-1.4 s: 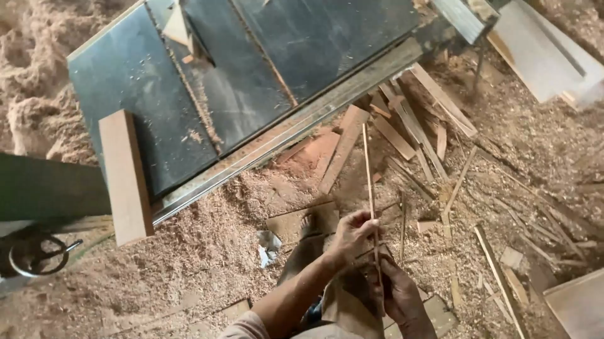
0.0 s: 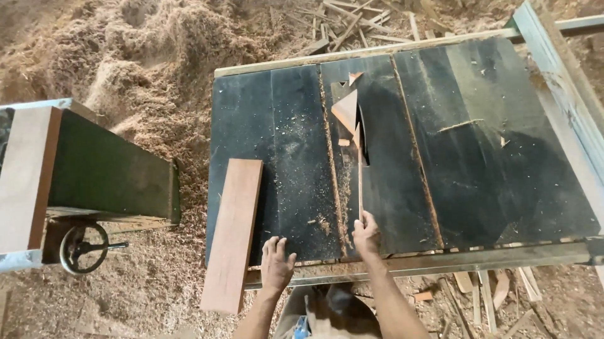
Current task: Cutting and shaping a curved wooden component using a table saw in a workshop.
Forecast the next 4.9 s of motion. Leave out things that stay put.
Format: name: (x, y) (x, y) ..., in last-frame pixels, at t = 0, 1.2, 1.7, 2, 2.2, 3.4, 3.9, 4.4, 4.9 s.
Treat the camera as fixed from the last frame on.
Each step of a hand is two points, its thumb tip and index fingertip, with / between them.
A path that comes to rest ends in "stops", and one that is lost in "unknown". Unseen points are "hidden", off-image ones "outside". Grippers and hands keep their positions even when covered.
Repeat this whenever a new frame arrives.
thin wooden stick: (361, 179) (344, 153) (344, 174) (359, 234) (378, 244) (357, 218) (443, 294) outside hidden
triangular wood offcuts: (346, 112) (327, 106) (325, 123) (314, 178) (315, 201) (347, 257) outside hidden hidden
left hand: (294, 254)/(285, 238) (306, 128)/(297, 109) (309, 129)/(303, 109) (293, 183)/(291, 161) (308, 213)/(300, 177) (369, 278)/(372, 273) outside (476, 333)/(462, 302) outside
right hand: (359, 221)/(360, 213) (340, 192)/(344, 184) (350, 217)/(352, 208) (376, 279)/(375, 269) (397, 292)/(399, 293) (385, 269)/(384, 269) outside outside outside

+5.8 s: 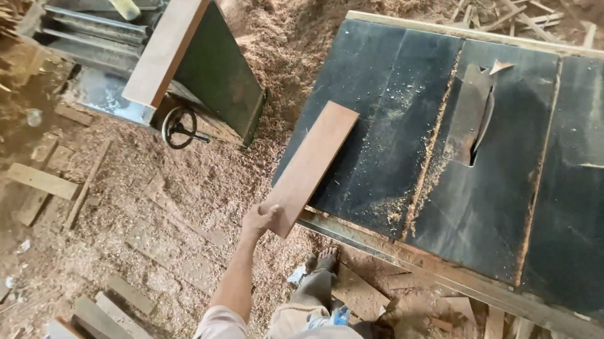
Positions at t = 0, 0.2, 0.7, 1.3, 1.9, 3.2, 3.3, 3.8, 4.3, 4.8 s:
reddish wooden plank: (310, 168) (321, 175) (370, 201) (447, 286) (450, 242) (484, 247) (484, 246) (480, 243) (492, 238) (495, 228)
left hand: (281, 210)/(268, 209) (300, 218)/(294, 225) (362, 260)/(366, 259) (411, 244)/(425, 223) (373, 278)/(378, 248) (470, 206)/(469, 199) (462, 221)/(465, 215) (462, 218)/(453, 207) (468, 245)/(455, 228) (486, 289)/(471, 247)

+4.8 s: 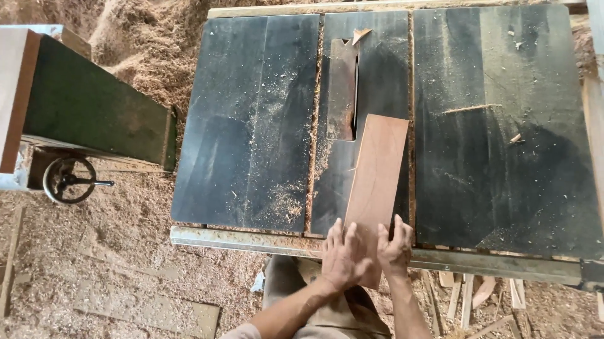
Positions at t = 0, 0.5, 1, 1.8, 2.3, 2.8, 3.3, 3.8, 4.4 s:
reddish wooden plank: (373, 198) (370, 189) (366, 184) (365, 170) (364, 163) (362, 162) (361, 180) (361, 185) (360, 170)
left hand: (372, 259)/(353, 223) (376, 264)/(353, 218) (373, 259)/(348, 214) (370, 247)/(345, 202) (367, 240)/(344, 196) (367, 234)/(345, 191) (365, 257)/(342, 211) (365, 266)/(344, 219) (363, 248)/(341, 203)
right hand: (381, 227)/(397, 215) (369, 212)/(389, 202) (366, 208)/(384, 198) (363, 197)/(382, 188) (364, 189)/(382, 181) (365, 185)/(383, 175) (362, 205)/(380, 195) (361, 213)/(380, 203) (359, 198)/(378, 190)

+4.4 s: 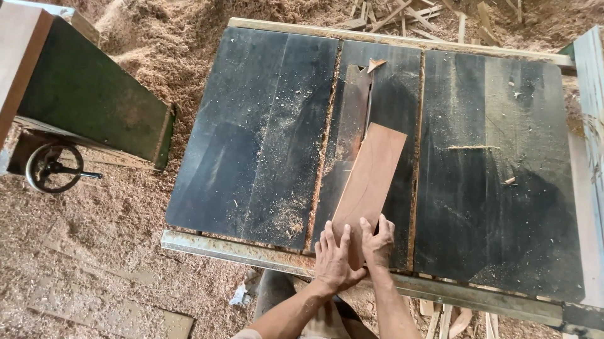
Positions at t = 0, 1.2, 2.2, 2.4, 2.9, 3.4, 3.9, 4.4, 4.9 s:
reddish wooden plank: (367, 194) (371, 179) (371, 174) (369, 179) (370, 168) (372, 159) (373, 149) (373, 144) (367, 187)
left hand: (364, 272)/(347, 224) (370, 253)/(351, 208) (367, 251)/(348, 210) (365, 260)/(345, 216) (367, 244)/(347, 206) (370, 232)/(350, 197) (371, 223)/(351, 187) (371, 213)/(352, 179) (357, 267)/(343, 225)
right hand: (363, 221)/(381, 214) (366, 203)/(384, 198) (368, 201)/(385, 193) (363, 215)/(382, 203) (366, 202)/(384, 190) (369, 193)/(385, 180) (370, 183)/(386, 171) (372, 175)/(388, 164) (361, 223)/(379, 209)

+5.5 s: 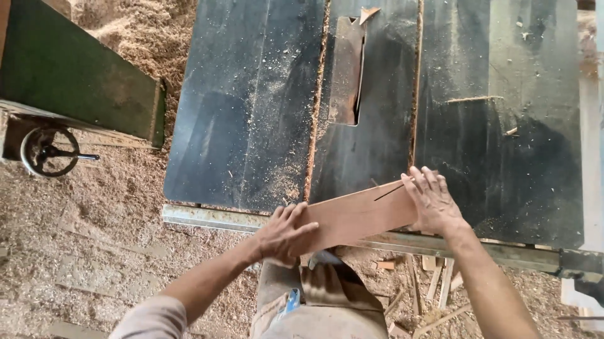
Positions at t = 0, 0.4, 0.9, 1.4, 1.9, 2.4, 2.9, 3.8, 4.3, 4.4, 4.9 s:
reddish wooden plank: (354, 216) (380, 197) (358, 188) (348, 158) (345, 143) (345, 136) (345, 126) (346, 108) (344, 111) stops
left hand: (293, 266)/(319, 224) (316, 179)/(342, 165) (355, 200)/(339, 176) (339, 162)/(321, 138) (334, 145)/(322, 126) (335, 136)/(323, 119) (336, 131)/(325, 111) (337, 115)/(326, 95) (337, 116)/(325, 96) (336, 123)/(324, 103) (336, 122)/(324, 102)
right hand: (410, 232)/(404, 175) (409, 254)/(442, 209) (376, 261)/(424, 224) (342, 229)/(395, 207) (338, 216)/(387, 196) (339, 207)/(386, 189) (343, 199)/(385, 175) (342, 181)/(385, 158) (343, 184)/(383, 161) (342, 191)/(382, 169) (342, 189)/(382, 166)

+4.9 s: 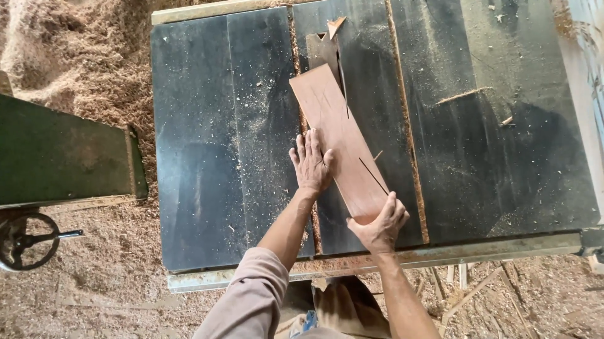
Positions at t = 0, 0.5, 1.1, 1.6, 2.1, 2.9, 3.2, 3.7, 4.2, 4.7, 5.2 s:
reddish wooden plank: (340, 144) (337, 127) (335, 117) (333, 109) (333, 104) (346, 179) (352, 227) (350, 289) (340, 300) (327, 298) (335, 317)
wedge-shaped wood scrap: hidden hidden hidden hidden hidden hidden hidden hidden (347, 312) outside hidden
left hand: (332, 151)/(315, 131) (330, 136)/(313, 116) (328, 125)/(312, 105) (328, 118)/(310, 97) (327, 111)/(310, 91) (335, 185)/(317, 165) (358, 268)/(332, 251) (363, 326)/(355, 314) (352, 332)/(336, 329) (325, 329)/(324, 316) (324, 338)/(332, 332)
right hand: (356, 222)/(393, 192) (351, 205)/(389, 175) (349, 194)/(387, 164) (347, 186)/(385, 157) (346, 179)/(385, 150) (360, 260)/(400, 227) (367, 313)/(410, 275) (381, 314)/(375, 296) (359, 331)/(371, 316) outside (417, 319)/(423, 322)

